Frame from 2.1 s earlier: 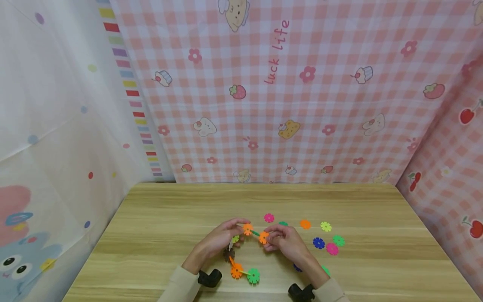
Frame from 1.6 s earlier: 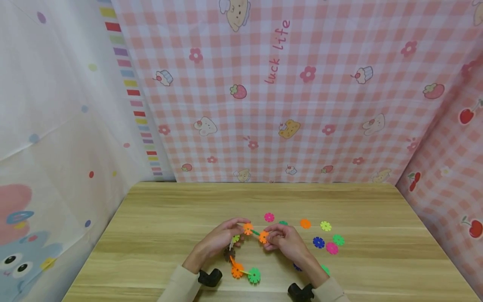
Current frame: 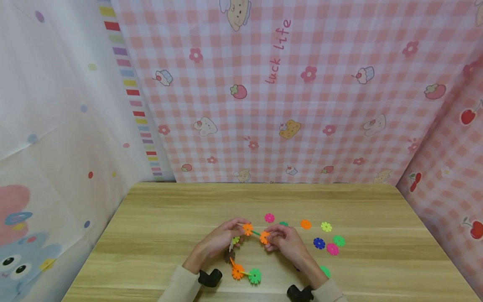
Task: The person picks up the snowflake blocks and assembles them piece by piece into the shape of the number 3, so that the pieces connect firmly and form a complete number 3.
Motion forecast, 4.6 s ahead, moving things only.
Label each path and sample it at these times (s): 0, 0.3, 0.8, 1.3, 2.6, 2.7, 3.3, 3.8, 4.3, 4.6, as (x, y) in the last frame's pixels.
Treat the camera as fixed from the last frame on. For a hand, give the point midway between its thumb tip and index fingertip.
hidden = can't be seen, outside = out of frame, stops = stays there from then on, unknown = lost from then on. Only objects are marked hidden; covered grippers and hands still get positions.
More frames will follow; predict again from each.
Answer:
white snowflake block: hidden hidden hidden hidden (280, 241) (280, 241) (280, 240) (283, 243) (267, 223) (261, 222)
right hand: (264, 230) (266, 229) (265, 228) (264, 228) (284, 237) (281, 237) (278, 236) (280, 237) (266, 218) (259, 216)

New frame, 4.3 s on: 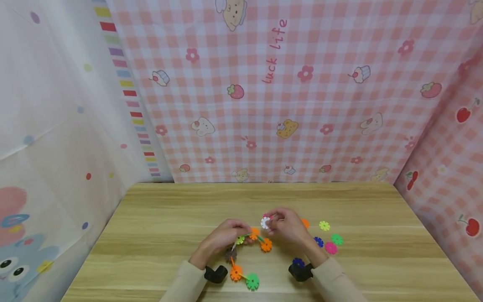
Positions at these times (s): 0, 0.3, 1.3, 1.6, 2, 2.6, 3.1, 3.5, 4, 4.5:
white snowflake block: (266, 222) (259, 221) (257, 227) (257, 227) (258, 228) (258, 230) (255, 227) stops
right hand: (265, 217) (257, 216) (253, 217) (253, 217) (254, 219) (256, 218) (280, 227) (292, 245) (291, 256) (292, 256)

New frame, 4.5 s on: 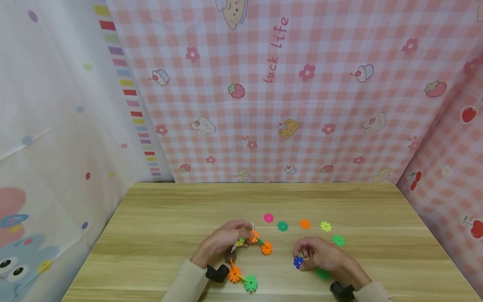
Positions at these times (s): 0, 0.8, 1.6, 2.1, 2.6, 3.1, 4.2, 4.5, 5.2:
dark blue snowflake block: (299, 262) (289, 240) (262, 213) (260, 215) (259, 217) (258, 217) (259, 221) stops
left hand: (253, 229) (256, 223) (258, 221) (260, 222) stops
right hand: (293, 257) (287, 233) (263, 208) (261, 208) (259, 211) (259, 212) (258, 213) stops

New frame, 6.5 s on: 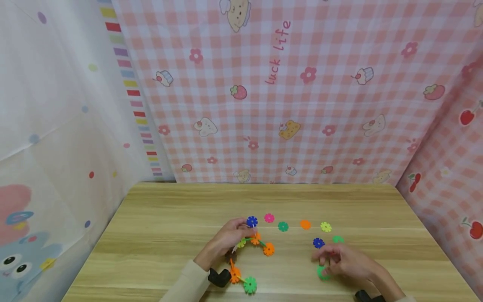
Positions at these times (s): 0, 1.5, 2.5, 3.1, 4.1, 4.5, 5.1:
light green snowflake block: (323, 273) (289, 232) (266, 216) (264, 215) (261, 215) (259, 214) (254, 214)
right hand: (313, 259) (286, 226) (265, 211) (264, 210) (261, 209) (260, 209) (270, 207)

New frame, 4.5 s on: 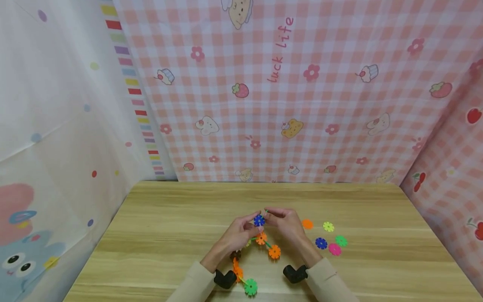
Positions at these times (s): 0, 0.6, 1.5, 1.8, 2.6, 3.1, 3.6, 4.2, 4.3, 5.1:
multicolored snowflake block chain: (248, 242) (245, 242) (240, 243) (239, 245) (240, 247) (241, 248) (241, 248) (239, 249) stops
white snowflake block: (260, 230) (256, 227) (250, 229) (251, 231) (252, 233) (253, 234) (253, 234) (252, 235) stops
dark blue snowflake block: (259, 221) (254, 220) (248, 220) (248, 225) (249, 227) (250, 227) (251, 227) (250, 229) stops
light green snowflake block: (261, 213) (256, 214) (251, 215) (250, 216) (253, 217) (255, 217) (255, 218) (254, 220) (254, 220) hidden
teal green snowflake block: (284, 228) (284, 228) (285, 225) (285, 226) (270, 215) (260, 210) (258, 211) (257, 212) stops
right hand: (262, 208) (272, 207) (282, 221) (282, 224) (270, 211) (262, 205) (260, 206) (259, 207) (259, 208) (258, 212)

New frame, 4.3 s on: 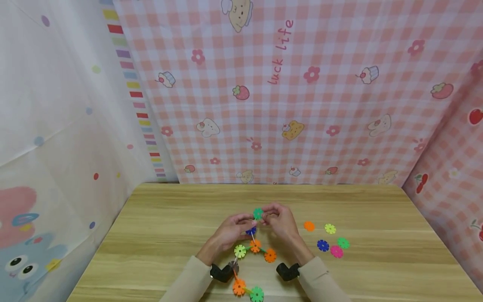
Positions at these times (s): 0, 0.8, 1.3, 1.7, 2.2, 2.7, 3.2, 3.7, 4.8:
right hand: (260, 210) (259, 214) (261, 211) (274, 212) (271, 214) (270, 215) (273, 219) (269, 213) (265, 211)

